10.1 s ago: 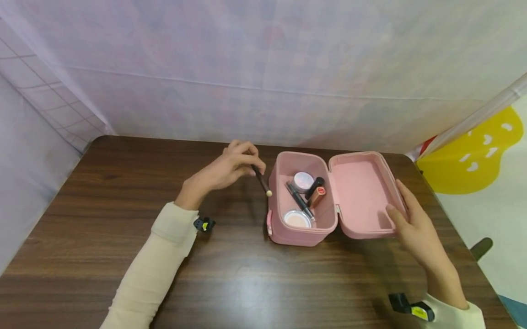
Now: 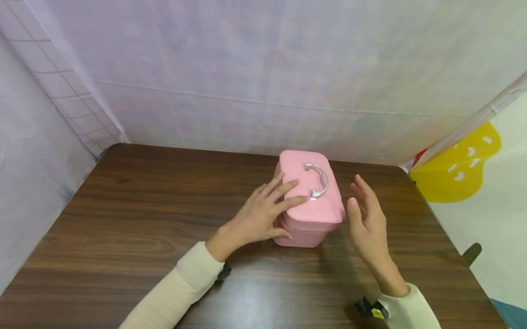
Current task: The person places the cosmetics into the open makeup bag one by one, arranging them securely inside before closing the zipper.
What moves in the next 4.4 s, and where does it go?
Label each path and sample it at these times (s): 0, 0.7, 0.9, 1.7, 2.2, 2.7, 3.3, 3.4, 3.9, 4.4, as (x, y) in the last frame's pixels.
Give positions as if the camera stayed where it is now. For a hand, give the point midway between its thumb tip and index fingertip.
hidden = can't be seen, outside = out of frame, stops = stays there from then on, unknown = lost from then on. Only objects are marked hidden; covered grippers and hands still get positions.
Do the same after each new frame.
pink makeup case with silver handle: hidden (305, 197) (306, 196) (306, 196) (309, 195) (307, 194) (309, 196) (309, 195) (311, 192) (315, 189)

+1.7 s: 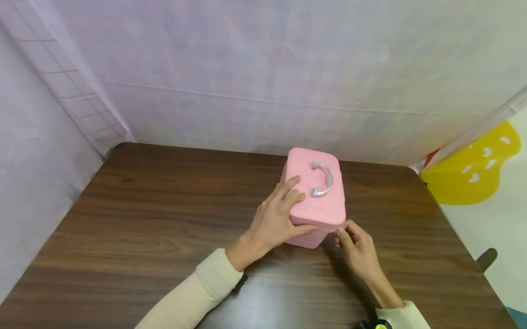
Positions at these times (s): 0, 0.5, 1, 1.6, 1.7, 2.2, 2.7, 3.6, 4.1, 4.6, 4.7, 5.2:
pink makeup case with silver handle: (313, 197) (316, 196) (314, 196) (316, 197) (315, 197) (317, 193) (322, 191) (320, 191) (313, 191) stops
left hand: (315, 212) (317, 210) (310, 203) (313, 210) (315, 212) (320, 207) (325, 202) (309, 204) (322, 212) stops
right hand: (342, 230) (344, 234) (341, 236) (337, 239) (337, 239) (340, 239) (339, 238) (347, 235) (353, 223) (355, 221) (355, 221) (351, 224)

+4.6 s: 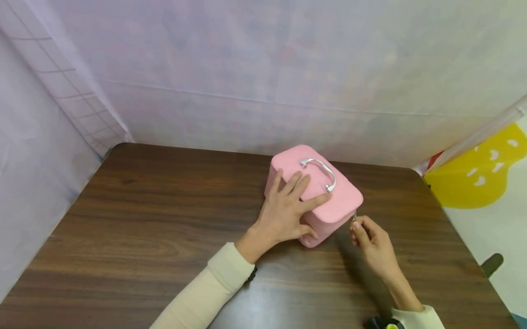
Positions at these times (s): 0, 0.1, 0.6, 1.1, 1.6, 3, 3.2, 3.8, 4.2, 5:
right hand: (357, 225) (357, 225) (353, 228) (354, 229) (353, 230) (351, 233) (351, 234) (350, 235) stops

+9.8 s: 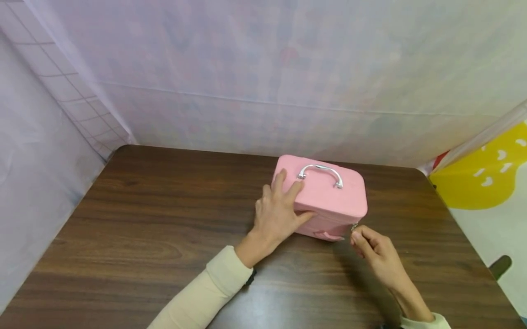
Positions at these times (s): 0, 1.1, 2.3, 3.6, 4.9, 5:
left hand: (314, 199) (320, 201) (326, 206) (302, 205) (305, 213) (304, 213)

